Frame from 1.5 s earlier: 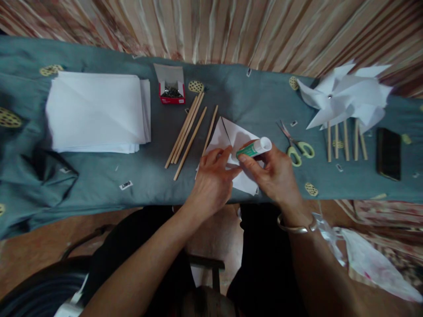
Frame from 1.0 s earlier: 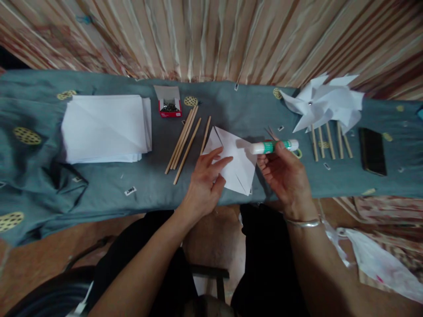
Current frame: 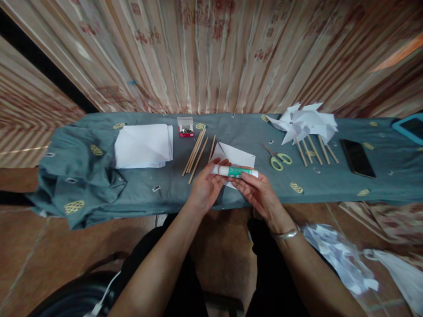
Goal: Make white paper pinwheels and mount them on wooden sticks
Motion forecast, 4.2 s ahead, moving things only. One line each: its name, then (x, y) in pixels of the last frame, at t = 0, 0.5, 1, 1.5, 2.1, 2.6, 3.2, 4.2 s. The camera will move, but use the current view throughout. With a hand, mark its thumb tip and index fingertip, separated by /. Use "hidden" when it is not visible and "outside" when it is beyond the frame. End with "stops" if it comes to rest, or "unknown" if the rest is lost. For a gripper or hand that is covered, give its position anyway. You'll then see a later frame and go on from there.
green and white glue stick: (238, 173) (235, 171) (229, 173) (218, 172) (177, 174) (174, 171) stops
white glue stick cap: (215, 169) (214, 168) (215, 168) (202, 164) (177, 161) (181, 160) stops
left hand: (214, 163)/(221, 159) (214, 161)/(220, 157) (215, 161)/(218, 158) (216, 164)/(204, 153) (184, 170)/(175, 160) (212, 181)/(212, 170) (232, 183)/(233, 180) (229, 180)/(232, 179)
right hand: (240, 174)/(237, 169) (237, 172)/(236, 167) (226, 175)/(225, 172) (220, 174)/(217, 173) (251, 175)/(250, 169) (247, 191)/(243, 178) (243, 191)/(240, 174) (232, 169)/(233, 172)

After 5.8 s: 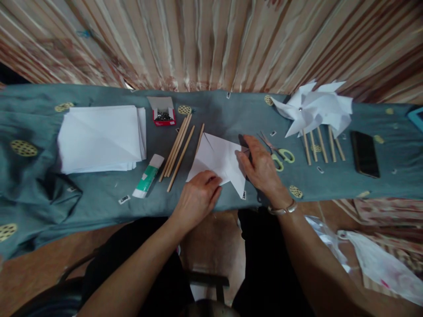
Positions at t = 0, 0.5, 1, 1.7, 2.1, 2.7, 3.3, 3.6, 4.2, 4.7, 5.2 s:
slit white paper pinwheel sheet: (221, 164) (227, 166) (239, 171) (237, 168) stops
left hand: (219, 187)/(222, 183) (218, 188)/(227, 179) (221, 174)/(232, 166) (232, 196)/(233, 194) (228, 197)/(230, 194) (231, 197)/(237, 190) (231, 195)/(236, 191) stops
right hand: (240, 154)/(241, 137) (254, 161)/(253, 153) (271, 181)/(272, 170) (253, 202)/(248, 183) (248, 191)/(245, 187) (240, 179)/(238, 169) (236, 178)/(235, 170) (237, 177)/(236, 169) (237, 182)/(226, 174) (241, 179)/(227, 174) (248, 153)/(245, 144)

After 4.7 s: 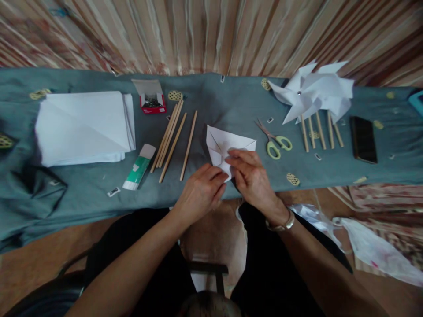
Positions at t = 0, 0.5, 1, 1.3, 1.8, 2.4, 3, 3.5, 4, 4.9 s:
slit white paper pinwheel sheet: (227, 156) (230, 157) (234, 170) (237, 173) (237, 172) (235, 169) (234, 171) (234, 169) (232, 168) (229, 169)
left hand: (225, 184)/(228, 179) (222, 184)/(227, 179) (223, 183)/(227, 171) (234, 202)/(236, 195) (228, 199)/(231, 195) (232, 197)/(242, 184) (229, 196)/(235, 191) (229, 195)/(234, 191) (228, 196)/(232, 190) (227, 194)/(227, 193)
right hand: (235, 167)/(221, 162) (242, 140)/(239, 130) (260, 172)/(259, 162) (269, 190)/(252, 177) (259, 201)/(251, 183) (241, 186)/(238, 169) (244, 177)/(240, 172) (246, 174)/(240, 166) (240, 185)/(233, 178) (237, 186)/(226, 173)

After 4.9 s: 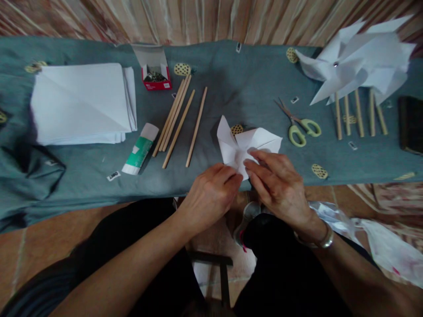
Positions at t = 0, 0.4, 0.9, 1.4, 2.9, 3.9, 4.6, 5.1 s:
left hand: (240, 184)/(239, 184) (240, 184)/(239, 182) (238, 183)/(239, 183) (235, 184)/(237, 182) (219, 191)/(228, 169) (248, 185)/(252, 178) (238, 185)/(241, 183) (235, 183)/(241, 173)
right hand: (251, 176)/(240, 159) (251, 174)/(239, 157) (255, 173)/(237, 154) (251, 170)/(234, 156) (269, 140)/(267, 119) (286, 166)/(266, 153) (262, 181)/(255, 172) (252, 166)/(246, 166)

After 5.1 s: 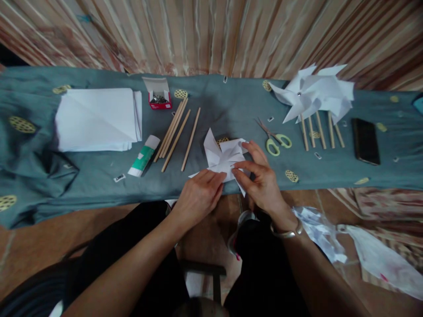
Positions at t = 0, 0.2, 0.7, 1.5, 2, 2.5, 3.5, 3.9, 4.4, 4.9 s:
left hand: (222, 185)/(226, 177) (222, 185)/(228, 177) (221, 181)/(227, 177) (222, 181)/(227, 178) (221, 181)/(226, 177) (219, 180)/(226, 175) (189, 161)/(193, 151) (181, 163)/(186, 153) (169, 167)/(176, 155) (183, 159)/(189, 146)
right hand: (235, 170)/(231, 171) (234, 168)/(230, 170) (231, 167)/(227, 167) (232, 168)/(225, 167) (231, 168)/(223, 166) (230, 169)/(221, 166) (230, 171)/(221, 164) (230, 170)/(221, 163) (230, 172)/(221, 165) (238, 171)/(226, 155)

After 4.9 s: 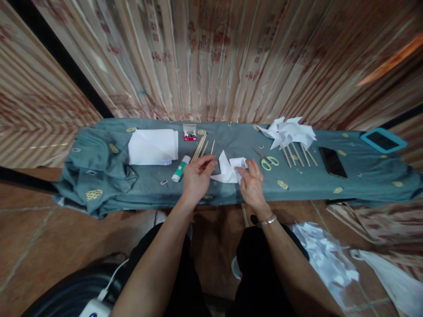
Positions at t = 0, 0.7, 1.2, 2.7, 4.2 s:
slit white paper pinwheel sheet: (230, 172) (229, 170) (230, 170) (229, 170) (236, 164)
left hand: (215, 162)/(217, 157) (216, 163)/(217, 158) (217, 160)/(217, 155) (212, 158)/(212, 153) (230, 155)/(231, 150)
right hand: (244, 179)/(235, 168) (240, 178)/(231, 173) (239, 178)/(230, 173) (238, 176)/(230, 173) (246, 168)/(237, 163)

